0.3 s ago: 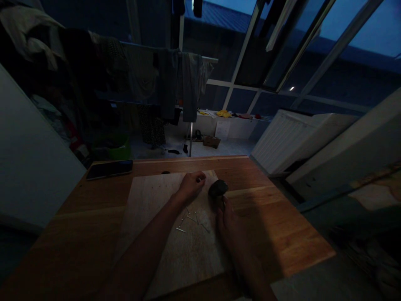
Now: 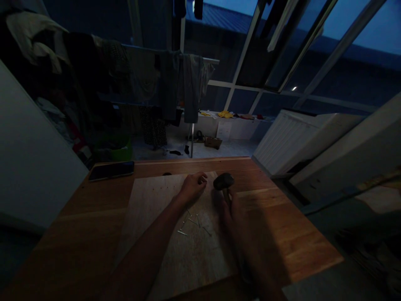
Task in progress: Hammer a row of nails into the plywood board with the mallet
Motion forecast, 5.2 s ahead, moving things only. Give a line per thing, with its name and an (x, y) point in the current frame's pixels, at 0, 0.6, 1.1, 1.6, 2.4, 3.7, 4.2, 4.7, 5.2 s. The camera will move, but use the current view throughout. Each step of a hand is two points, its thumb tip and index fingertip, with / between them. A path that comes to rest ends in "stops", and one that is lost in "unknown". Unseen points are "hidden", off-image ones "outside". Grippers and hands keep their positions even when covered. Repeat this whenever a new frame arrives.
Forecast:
black-headed mallet: (232, 212) (229, 204) (227, 208) stops
left hand: (205, 183)/(208, 179) (205, 183)/(208, 175) (205, 184)/(209, 175) (205, 184)/(208, 174) (204, 185)/(208, 174) (204, 185)/(206, 176) (201, 219)/(195, 216) (199, 220)/(200, 219) (196, 177)/(194, 177)
right hand: (224, 200)/(225, 190) (221, 183)/(222, 177) (216, 187)/(216, 182) (216, 187)/(215, 182) (216, 188)/(214, 183) (219, 185)/(215, 185) (218, 185)/(215, 190) stops

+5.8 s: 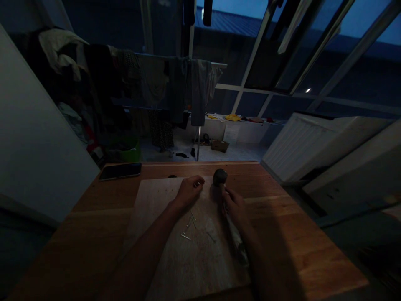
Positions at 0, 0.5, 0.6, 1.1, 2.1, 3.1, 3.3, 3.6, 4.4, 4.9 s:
black-headed mallet: (229, 214) (224, 216) (224, 215) (224, 217) (227, 212) (227, 213) (226, 213) (213, 214) (211, 219) (216, 217)
left hand: (200, 186)/(204, 184) (201, 187)/(205, 180) (201, 187)/(205, 179) (202, 187)/(205, 179) (215, 233)/(215, 234) (194, 187)/(197, 187) (194, 188)/(198, 184) (193, 188)/(198, 182) (193, 188)/(198, 182) (191, 206)/(194, 202)
right hand: (222, 190)/(218, 190) (213, 195)/(209, 190) (213, 195)/(208, 189) (213, 196)/(208, 190) (220, 191)/(217, 191) (219, 191)/(216, 190) (217, 190)/(215, 191) (204, 192)/(200, 189) (201, 198)/(197, 189) (206, 195)/(202, 193)

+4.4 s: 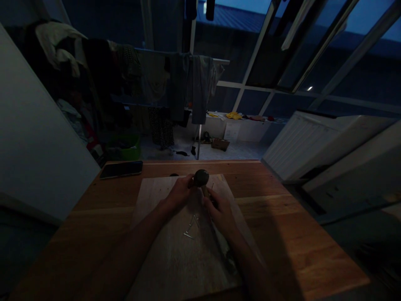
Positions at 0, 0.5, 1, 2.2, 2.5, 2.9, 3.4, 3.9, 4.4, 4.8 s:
left hand: (195, 187)/(200, 181) (193, 205)/(197, 201) (192, 210)/(194, 211) (187, 187)/(192, 183) (187, 187)/(192, 177) (187, 188)/(192, 178) (188, 190)/(189, 184) (192, 221)/(195, 220) (179, 190)/(180, 195) (177, 189)/(178, 193)
right hand: (204, 197)/(200, 188) (209, 194)/(205, 192) (209, 194)/(206, 197) (200, 193)/(196, 190) (199, 194)/(194, 188) (196, 196)/(192, 188) (201, 192)/(197, 190) (205, 191)/(204, 196) stops

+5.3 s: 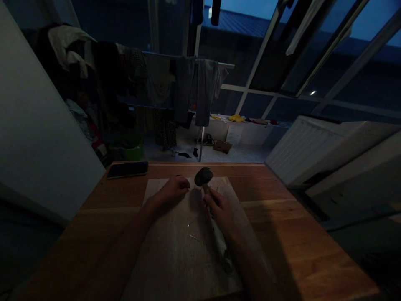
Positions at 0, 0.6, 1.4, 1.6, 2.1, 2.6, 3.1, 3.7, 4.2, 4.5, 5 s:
black-headed mallet: (214, 217) (209, 221) (211, 219) (218, 215) (220, 213) (222, 213) (218, 211) (200, 219) (199, 222) (200, 222) (211, 213)
small steel nail: hidden hidden hidden hidden hidden (188, 191) (178, 185) (178, 186) stops
left hand: (186, 190)/(190, 189) (184, 191)/(191, 186) (186, 191)/(190, 184) (191, 189)/(189, 187) (212, 230)/(210, 224) (187, 196)/(187, 197) (179, 187)/(180, 185) (178, 189)/(183, 181) (178, 189)/(182, 181) (179, 191)/(183, 182) (187, 220)/(200, 218)
right hand: (204, 195)/(200, 194) (196, 199)/(192, 191) (200, 197)/(196, 191) (209, 191)/(207, 195) (213, 189)/(213, 196) (215, 188)/(214, 193) (209, 187)/(209, 194) (190, 197)/(186, 191) (187, 200)/(183, 191) (187, 199)/(183, 193) (205, 188)/(203, 196)

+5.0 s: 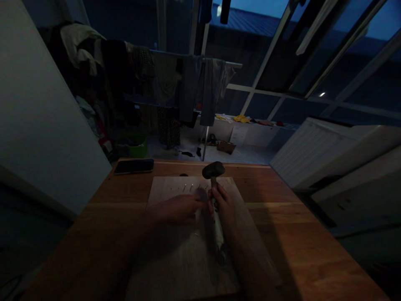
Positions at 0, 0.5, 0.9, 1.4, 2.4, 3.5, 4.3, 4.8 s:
black-headed mallet: (217, 212) (214, 213) (213, 212) (209, 214) (201, 220) (211, 214) (202, 216) (190, 220)
left hand: (192, 218)/(205, 217) (189, 221)/(194, 222) (180, 185)/(183, 183) (180, 187)/(180, 186) (179, 188)/(181, 179) (170, 192)/(167, 197) (173, 189)/(174, 186) (173, 191)/(178, 185)
right hand: (211, 187)/(209, 195) (207, 189)/(206, 196) (206, 188)/(205, 195) (200, 191)/(197, 192) (189, 199)/(186, 189) (203, 191)/(202, 193) (191, 197)/(188, 187) (175, 199)/(172, 190)

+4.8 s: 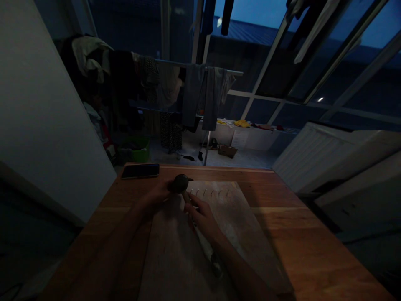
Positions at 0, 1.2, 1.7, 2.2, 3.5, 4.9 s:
black-headed mallet: (197, 225) (245, 251) stops
plywood board: (207, 237) (209, 240) (282, 236) (248, 242) (210, 248) (210, 248)
left hand: (180, 195)/(185, 189) (171, 229)/(171, 216) (250, 250)/(244, 227) (205, 238)/(203, 220) (185, 191)/(181, 186) (203, 196)/(203, 195)
right hand: (183, 203)/(179, 194) (262, 253)/(255, 235) (335, 254)/(327, 246) (310, 270)/(300, 256) (236, 194)/(226, 184) (210, 196)/(205, 199)

